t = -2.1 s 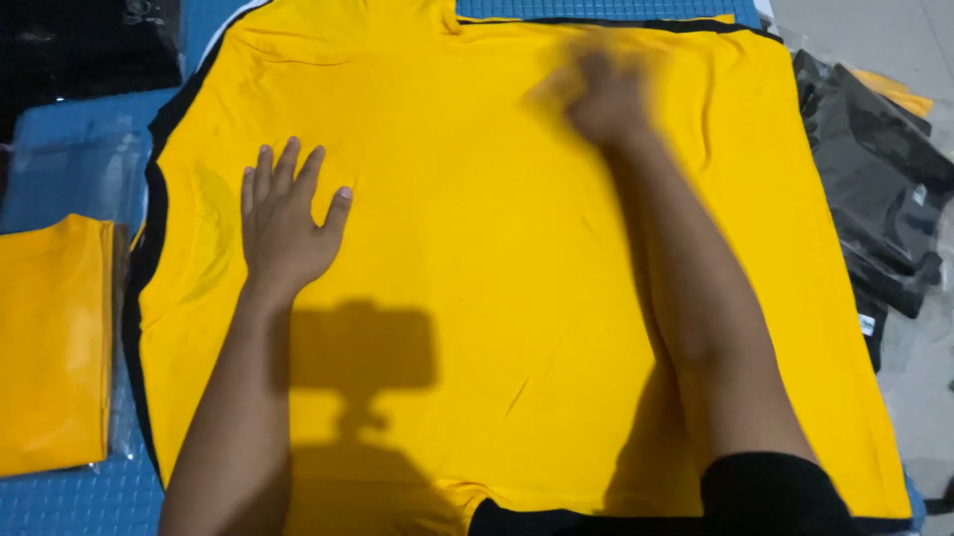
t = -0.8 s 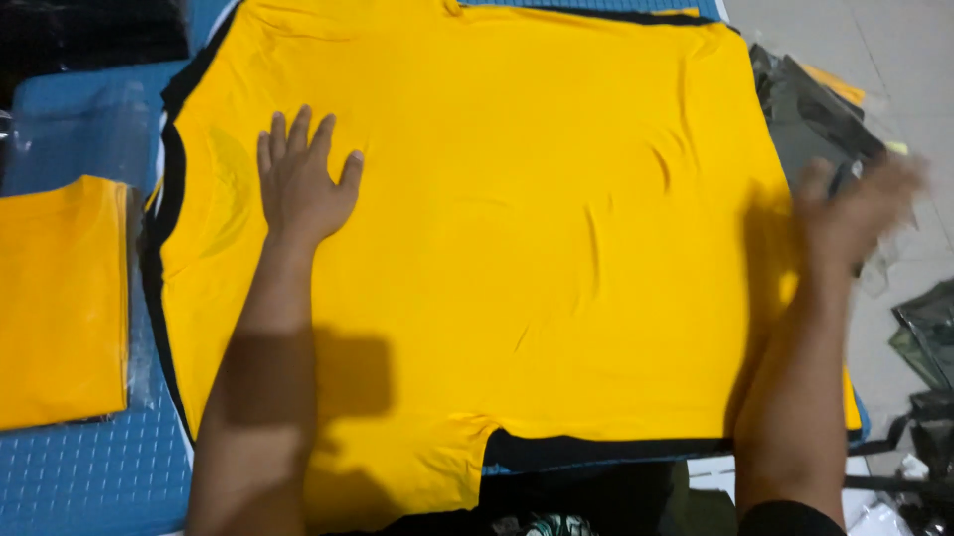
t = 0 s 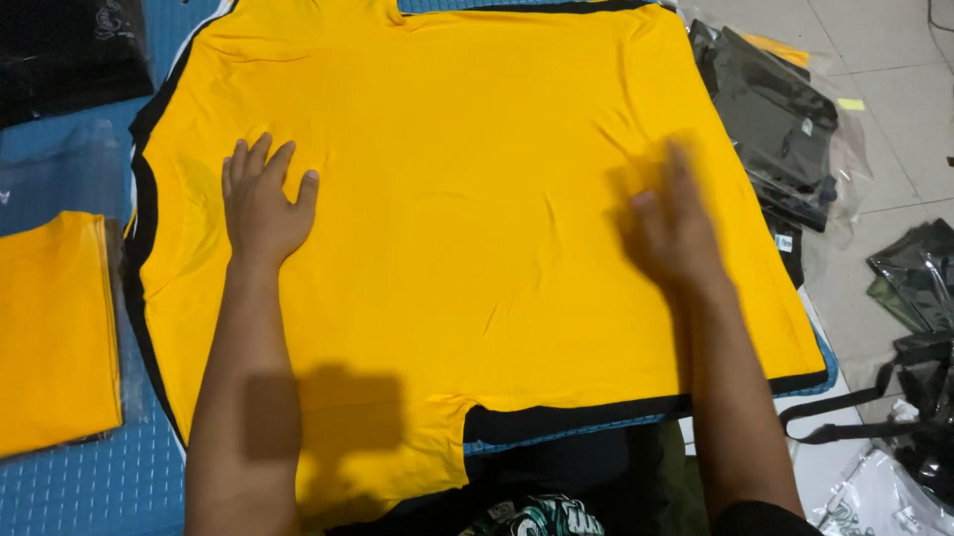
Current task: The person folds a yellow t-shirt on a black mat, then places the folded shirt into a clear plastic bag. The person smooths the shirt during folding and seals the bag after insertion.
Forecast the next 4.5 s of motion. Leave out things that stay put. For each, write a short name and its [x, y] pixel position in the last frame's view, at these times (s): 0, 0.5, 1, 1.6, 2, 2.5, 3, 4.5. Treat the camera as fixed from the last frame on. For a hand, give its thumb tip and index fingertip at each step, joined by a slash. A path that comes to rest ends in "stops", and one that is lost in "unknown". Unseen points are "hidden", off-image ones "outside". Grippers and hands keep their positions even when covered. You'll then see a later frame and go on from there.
yellow t-shirt: [447, 201] [459, 213] [469, 242] [470, 240] [475, 251] [483, 277] [496, 305] [471, 166]
left hand: [311, 172]/[291, 146] [272, 250]/[246, 211] [216, 433]/[182, 410] [219, 472]/[200, 472] [208, 493]/[214, 496] outside outside/[200, 535] [165, 165]/[163, 154]
right hand: [638, 200]/[672, 146] [766, 280]/[775, 250] [806, 345]/[823, 341] [804, 359]/[817, 367] [827, 359]/[831, 370] [842, 388]/[832, 363] [842, 336]/[850, 332] [755, 112]/[758, 120]

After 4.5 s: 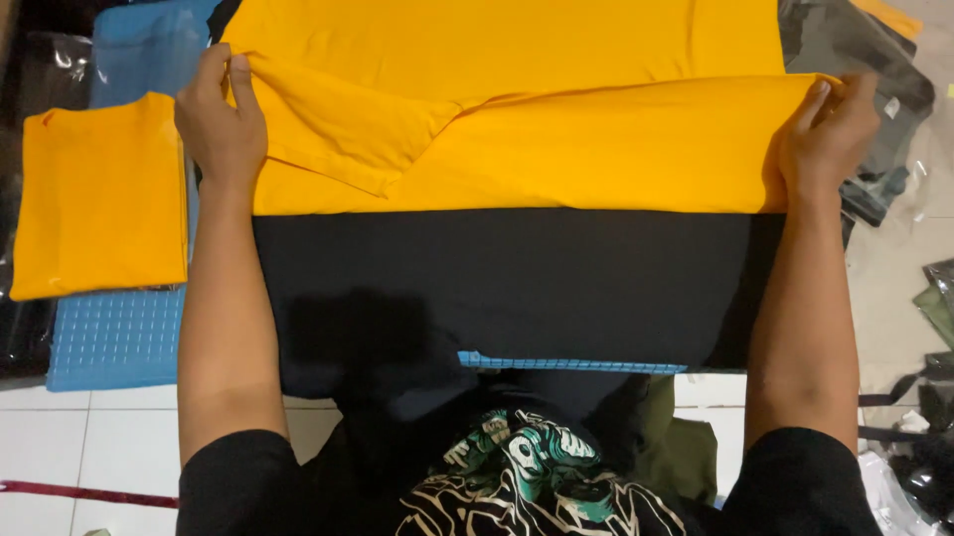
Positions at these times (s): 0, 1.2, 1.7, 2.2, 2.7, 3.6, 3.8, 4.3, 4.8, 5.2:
yellow t-shirt: [514, 97] [513, 57] [503, 61] [499, 60] [505, 65] [511, 57] [508, 59] [509, 59] [494, 58] [490, 63]
left hand: [240, 58]/[238, 48] [275, 6]/[275, 3] [212, 60]/[201, 48] [229, 166]/[223, 164] [215, 181]/[214, 184] [438, 142]/[443, 118] [557, 134]/[577, 113] [517, 181]/[523, 139] [341, 206]/[322, 171] [317, 152]/[298, 123]
right hand: [828, 78]/[830, 88] [793, 49]/[800, 49] [786, 87]/[801, 82] [802, 145]/[801, 143] [816, 144]/[812, 135] [714, 111]/[731, 79] [609, 98]/[634, 55] [713, 87]/[744, 62] [721, 85]/[758, 68] [502, 154]/[491, 118]

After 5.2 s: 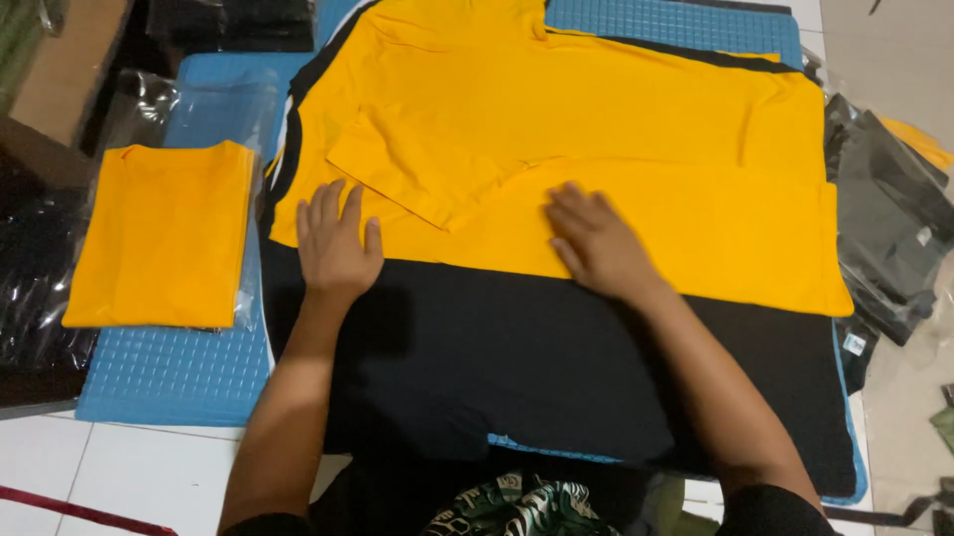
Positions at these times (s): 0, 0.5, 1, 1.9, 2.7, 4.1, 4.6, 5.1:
left hand: [373, 217]/[359, 188] [384, 224]/[336, 180] [378, 223]/[331, 177] [331, 116]/[322, 121] [398, 134]/[390, 125] [385, 96]/[372, 94] [411, 50]/[391, 23] [407, 54]/[385, 26]
right hand: [551, 243]/[544, 209] [402, 207]/[436, 213] [467, 100]/[473, 64] [506, 133]/[517, 106] [816, 159]/[807, 171] [828, 141]/[811, 170] [826, 75]/[814, 99] [842, 88]/[829, 110]

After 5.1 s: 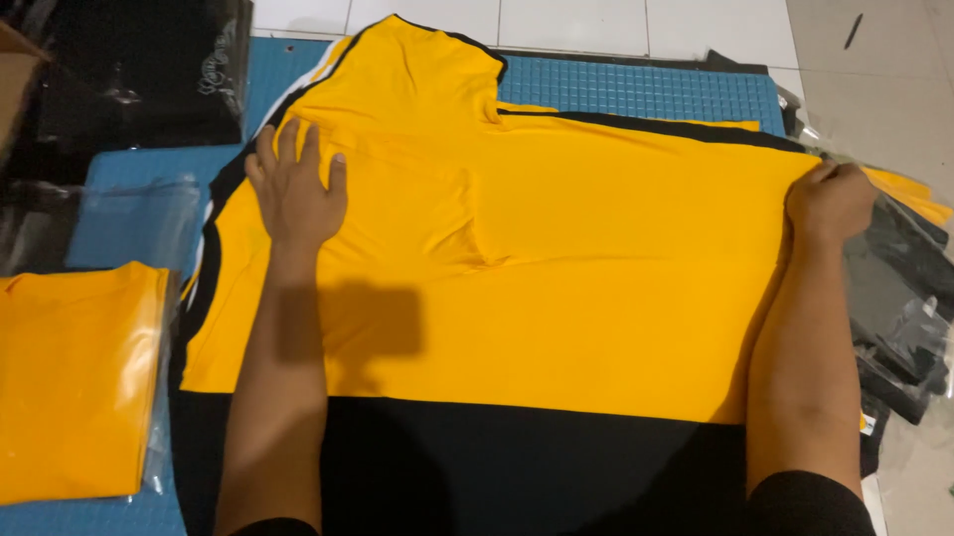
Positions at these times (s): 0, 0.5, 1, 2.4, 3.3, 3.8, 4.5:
yellow t-shirt: [504, 256] [507, 261] [492, 270] [512, 295] [530, 271] [518, 265] [517, 255]
left hand: [339, 157]/[314, 126] [344, 159]/[326, 137] [319, 159]/[312, 149] [318, 339]/[320, 322] [328, 296]/[281, 242] [311, 283]/[267, 230] [402, 178]/[377, 137]
right hand: [832, 160]/[819, 181] [487, 208]/[507, 198] [458, 194]/[463, 189] [444, 361]/[447, 324] [624, 285]/[660, 246] [808, 295]/[834, 278] [740, 174]/[754, 154]

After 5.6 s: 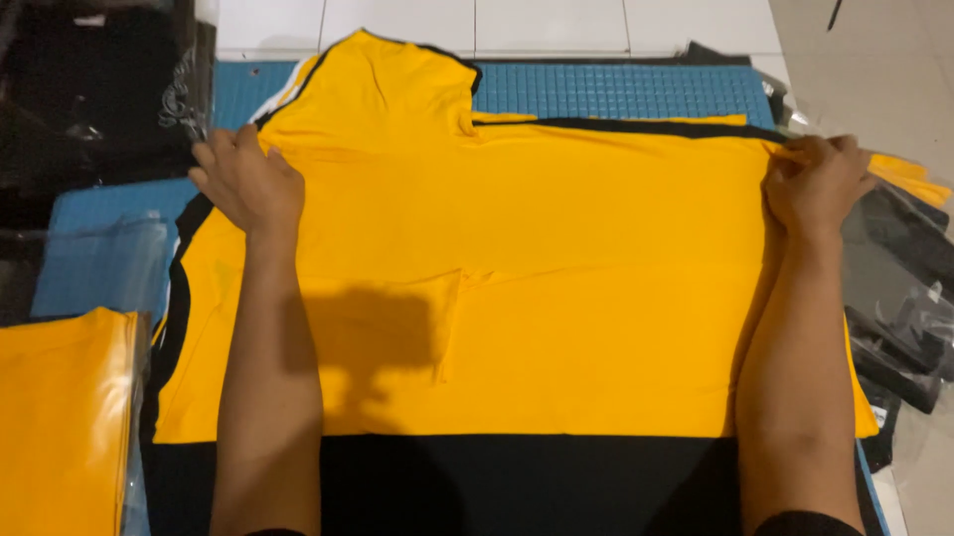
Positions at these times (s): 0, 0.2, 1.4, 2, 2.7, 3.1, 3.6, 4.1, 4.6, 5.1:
yellow t-shirt: [499, 271] [499, 273] [511, 277] [512, 319] [522, 358] [517, 363] [520, 358] [527, 369] [525, 357] [516, 346]
left hand: [272, 152]/[253, 133] [271, 150]/[254, 131] [244, 149]/[242, 143] [186, 240]/[191, 225] [187, 356]/[191, 340] [199, 369]/[201, 356] [196, 359]/[199, 345] [198, 353]/[202, 337] [204, 368]/[210, 347] [260, 310]/[237, 267]
right hand: [793, 161]/[787, 148] [779, 151]/[790, 144] [836, 163]/[834, 167] [894, 218]/[886, 225] [915, 285]/[906, 288] [901, 304]/[899, 310] [895, 346]/[884, 336] [881, 371]/[889, 377] [857, 385]/[849, 370] [607, 319]/[590, 300]

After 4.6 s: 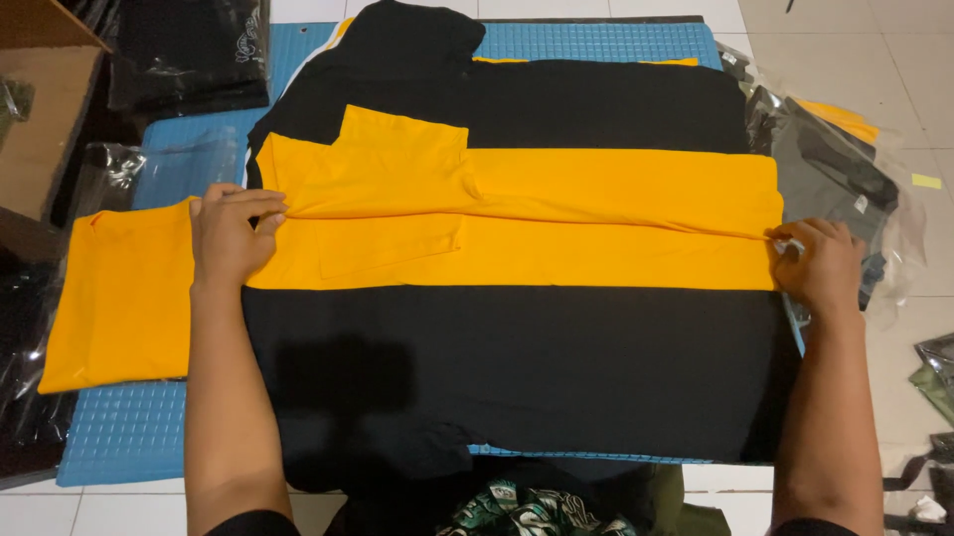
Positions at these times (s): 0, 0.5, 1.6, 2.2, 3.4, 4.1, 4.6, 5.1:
left hand: [280, 214]/[284, 201] [321, 173]/[301, 147] [346, 147]/[348, 145] [314, 285]/[325, 282] [482, 221]/[498, 218] [488, 230]/[503, 224] [494, 228]/[501, 227] [512, 227]/[528, 223]
right hand: [779, 246]/[773, 236] [580, 187]/[567, 172] [449, 165]/[451, 157] [459, 284]/[460, 286] [818, 229]/[809, 220] [805, 199]/[806, 206] [793, 237]/[794, 234] [773, 231]/[774, 231]

